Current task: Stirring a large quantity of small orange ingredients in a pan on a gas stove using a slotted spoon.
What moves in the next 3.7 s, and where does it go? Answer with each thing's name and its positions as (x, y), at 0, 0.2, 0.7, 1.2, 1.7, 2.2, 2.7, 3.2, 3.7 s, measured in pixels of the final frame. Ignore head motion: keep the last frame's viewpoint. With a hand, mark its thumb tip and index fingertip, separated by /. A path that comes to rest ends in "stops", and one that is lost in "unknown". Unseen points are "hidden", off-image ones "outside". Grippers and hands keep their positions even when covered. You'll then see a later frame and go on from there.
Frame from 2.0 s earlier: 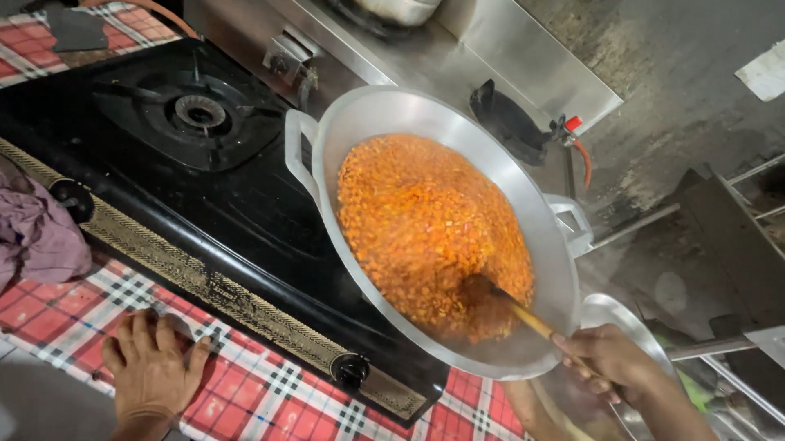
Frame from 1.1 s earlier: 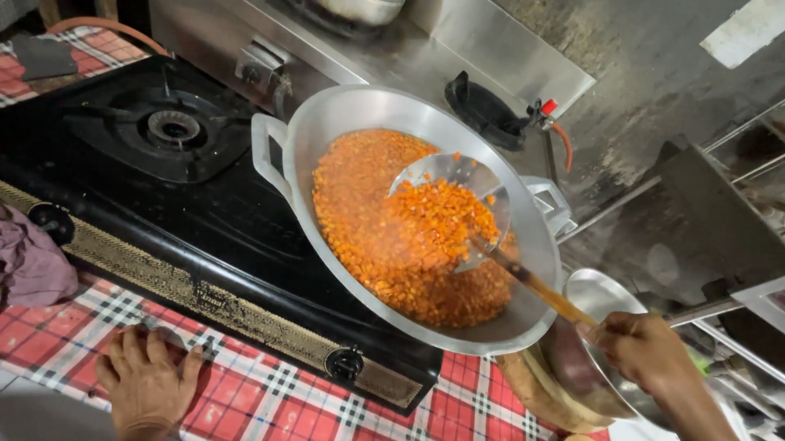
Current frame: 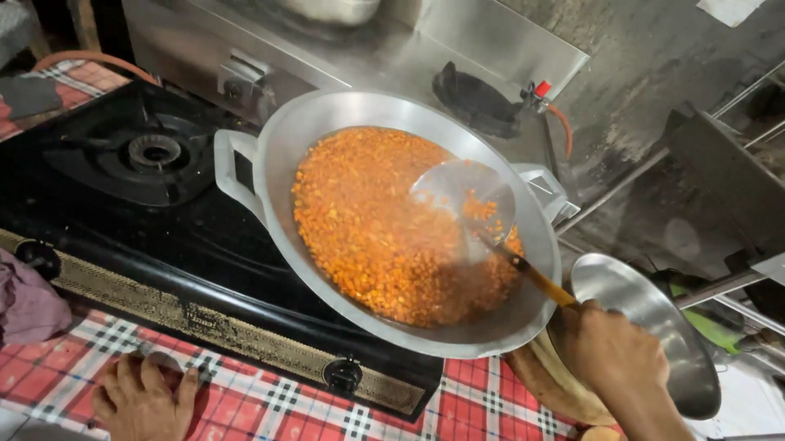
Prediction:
slotted metal spoon with wooden handle: (497, 249) (495, 250) (486, 294) (484, 279) (483, 219) (511, 175) (541, 173) (458, 182) (436, 239)
right hand: (557, 310)/(585, 330) (550, 297)/(574, 321) (529, 317)/(547, 336) (538, 305)/(567, 326) (544, 259)/(570, 275) (597, 267)/(637, 283) (592, 243)/(612, 260) (516, 242)/(526, 247) (482, 267)/(505, 290)

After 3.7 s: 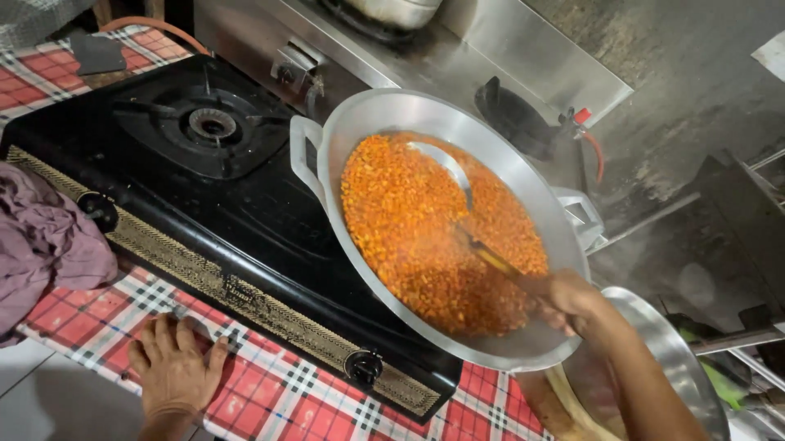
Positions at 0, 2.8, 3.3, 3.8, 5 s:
slotted metal spoon with wooden handle: (476, 245) (527, 322) (527, 322) (527, 322) (583, 230)
left hand: (222, 340)/(183, 324) (248, 362)/(225, 335) (248, 365)/(214, 334) (243, 364)/(213, 342) (238, 365)/(211, 349)

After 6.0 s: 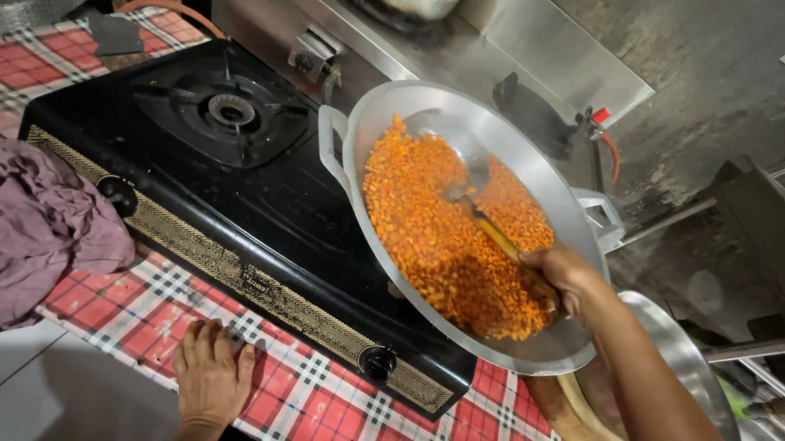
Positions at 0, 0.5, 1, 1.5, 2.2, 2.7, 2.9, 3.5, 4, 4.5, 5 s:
slotted metal spoon with wooden handle: (476, 214) (514, 245) (608, 208) (549, 204) (505, 240) (590, 230) (599, 228) (546, 266) (531, 261) (536, 180) (497, 143)
right hand: (523, 256)/(527, 273) (579, 312)/(578, 328) (670, 314)/(672, 325) (595, 276)/(591, 287) (565, 301)/(567, 319) (671, 356)/(667, 378) (672, 338)/(673, 357) (595, 313)/(603, 332) (592, 326)/(598, 342) (614, 286)/(623, 295) (557, 234)/(574, 240)

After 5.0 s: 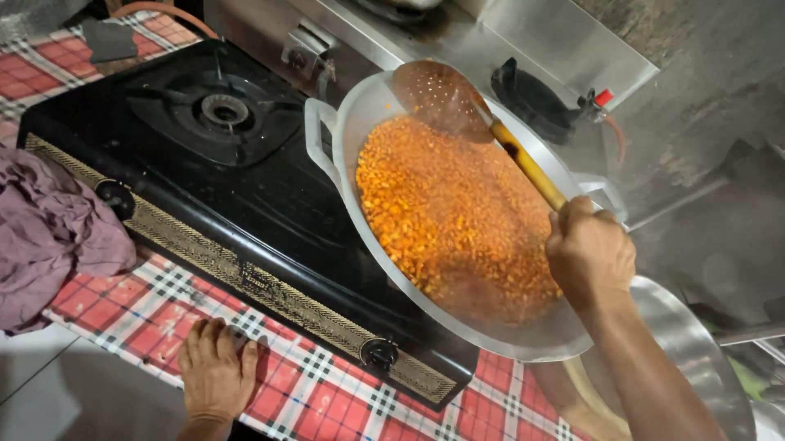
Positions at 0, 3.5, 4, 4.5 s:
slotted metal spoon with wooden handle: (493, 129) (566, 272) (581, 215) (603, 185)
right hand: (555, 217)/(574, 223) (639, 320)/(656, 343) (680, 299)/(710, 322) (678, 270)/(704, 297)

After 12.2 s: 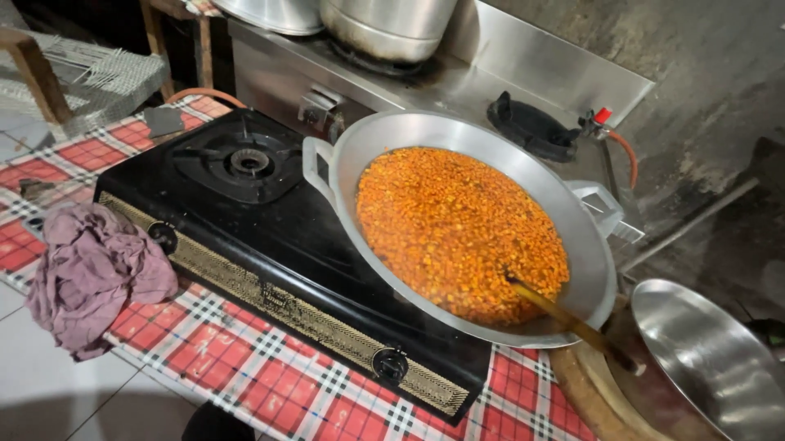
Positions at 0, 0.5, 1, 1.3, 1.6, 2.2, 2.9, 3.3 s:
slotted metal spoon with wooden handle: (558, 312) (558, 312) (527, 278) (501, 259) (500, 245) (518, 190) (470, 141) (453, 154)
left hand: (363, 380)/(359, 391) (187, 328)/(140, 336) (166, 333)/(121, 371) (166, 331)/(126, 370) (167, 330)/(125, 370) (167, 332)/(123, 370) (166, 329)/(138, 367) (165, 329)/(136, 368)

